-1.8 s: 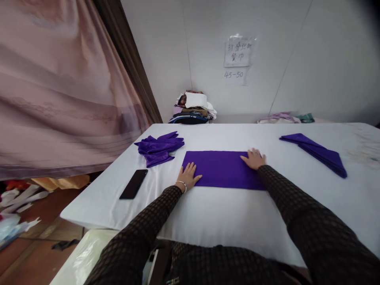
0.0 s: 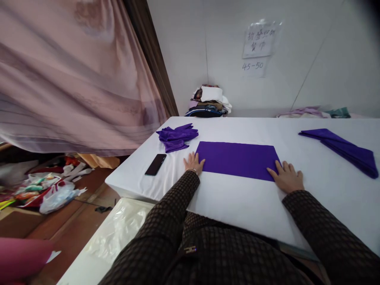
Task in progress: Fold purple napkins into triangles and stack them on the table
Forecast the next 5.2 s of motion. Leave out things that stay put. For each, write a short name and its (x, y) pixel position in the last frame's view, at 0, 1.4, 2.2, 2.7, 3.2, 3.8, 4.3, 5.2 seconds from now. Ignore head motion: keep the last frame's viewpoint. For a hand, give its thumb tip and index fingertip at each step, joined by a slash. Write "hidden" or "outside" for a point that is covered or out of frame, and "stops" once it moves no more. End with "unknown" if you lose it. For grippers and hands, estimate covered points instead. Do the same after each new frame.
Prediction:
purple napkin: (236, 159) (236, 159) (252, 155) (259, 155) (257, 158) stops
left hand: (204, 159)/(198, 153) (197, 158)/(192, 151) (251, 149)/(247, 145) (254, 159)/(255, 157) (250, 175)/(248, 165) (242, 174)/(247, 165) (237, 173)/(242, 170) (236, 172)/(237, 174)
right hand: (269, 169)/(276, 161) (271, 175)/(274, 165) (258, 154)/(252, 152) (272, 162)/(267, 153) (276, 164)/(273, 156) (284, 173)/(281, 162) (290, 178)/(279, 175) (285, 178)/(279, 180)

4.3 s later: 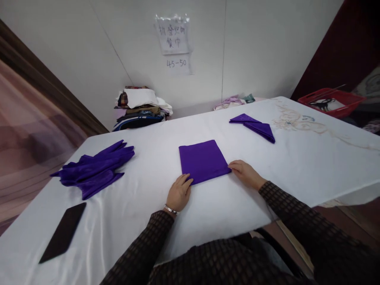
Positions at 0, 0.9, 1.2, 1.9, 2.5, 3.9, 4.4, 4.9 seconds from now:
purple napkin: (203, 162) (203, 162) (199, 173) (202, 180) (202, 180) (182, 181) (181, 178) (180, 179)
left hand: (189, 186)/(194, 180) (189, 185)/(191, 185) (171, 189)/(176, 187) (184, 186)/(180, 174) (185, 186)/(180, 176) (178, 217)/(180, 210) (176, 212)/(179, 211) (171, 205)/(174, 207)
right hand: (233, 170)/(225, 170) (229, 172)/(227, 174) (218, 197)/(218, 202) (170, 184)/(168, 172) (197, 151)/(197, 145) (217, 178)/(210, 175) (215, 181)/(207, 180) (211, 187)/(205, 180)

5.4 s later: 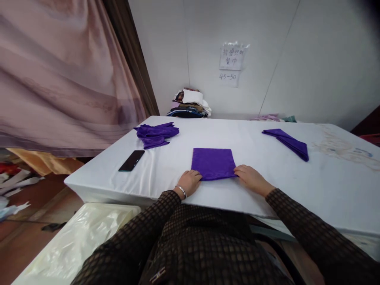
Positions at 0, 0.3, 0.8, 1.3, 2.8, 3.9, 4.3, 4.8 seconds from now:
purple napkin: (213, 163) (214, 169) (207, 169) stops
left hand: (200, 182)/(202, 178) (195, 188)/(198, 188) (194, 186)/(194, 175) (189, 185)/(189, 175) (186, 186)/(188, 177) (186, 185)/(188, 177) (187, 185)/(190, 184) (194, 179)/(197, 177)
right hand: (239, 177)/(233, 177) (233, 176)/(228, 177) (207, 157)/(207, 159) (206, 157)/(205, 153) (204, 156)/(203, 154) stops

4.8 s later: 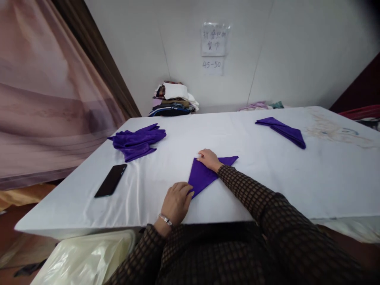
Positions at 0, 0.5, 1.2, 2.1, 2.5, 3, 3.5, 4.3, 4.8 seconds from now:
left hand: (193, 193)/(196, 189) (209, 189)/(202, 173) stops
right hand: (198, 159)/(198, 156) (198, 158)/(197, 154) (230, 157)/(228, 149) (238, 159)/(236, 159) (237, 158)/(236, 160) (228, 163)/(224, 155) (224, 167)/(223, 156) (210, 186)/(205, 171) unknown

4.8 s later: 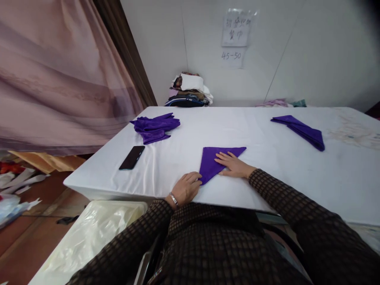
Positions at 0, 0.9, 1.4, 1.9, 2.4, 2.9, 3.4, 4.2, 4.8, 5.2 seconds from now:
purple napkin: (214, 161) (215, 173) (215, 167) stops
left hand: (197, 187)/(204, 185) (214, 164)/(214, 171) (208, 165)/(207, 158) (207, 166)/(207, 158) (201, 169)/(200, 161) (200, 168)/(200, 161) (199, 169)/(199, 162) (211, 170)/(211, 162) (227, 181)/(221, 167) (225, 181)/(222, 165)

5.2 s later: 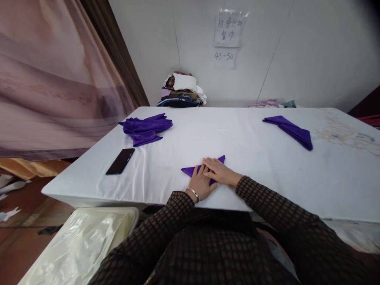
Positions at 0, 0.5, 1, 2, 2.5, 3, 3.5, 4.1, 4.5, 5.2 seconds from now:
purple napkin: (208, 170) (208, 170) (208, 170) (208, 170) (208, 170) (208, 170) (208, 170) (213, 159) (216, 154) (215, 144)
left hand: (218, 183)/(215, 167) (213, 179)/(208, 166) (178, 180)/(187, 175) (176, 176)/(186, 171) (197, 177)/(197, 167) (186, 173)/(188, 164) (201, 180)/(199, 166) (203, 164)/(203, 155) (213, 161)/(210, 150) (214, 152)/(211, 143)
right hand: (204, 176)/(200, 163) (210, 169)/(208, 157) (209, 169)/(207, 156) unknown

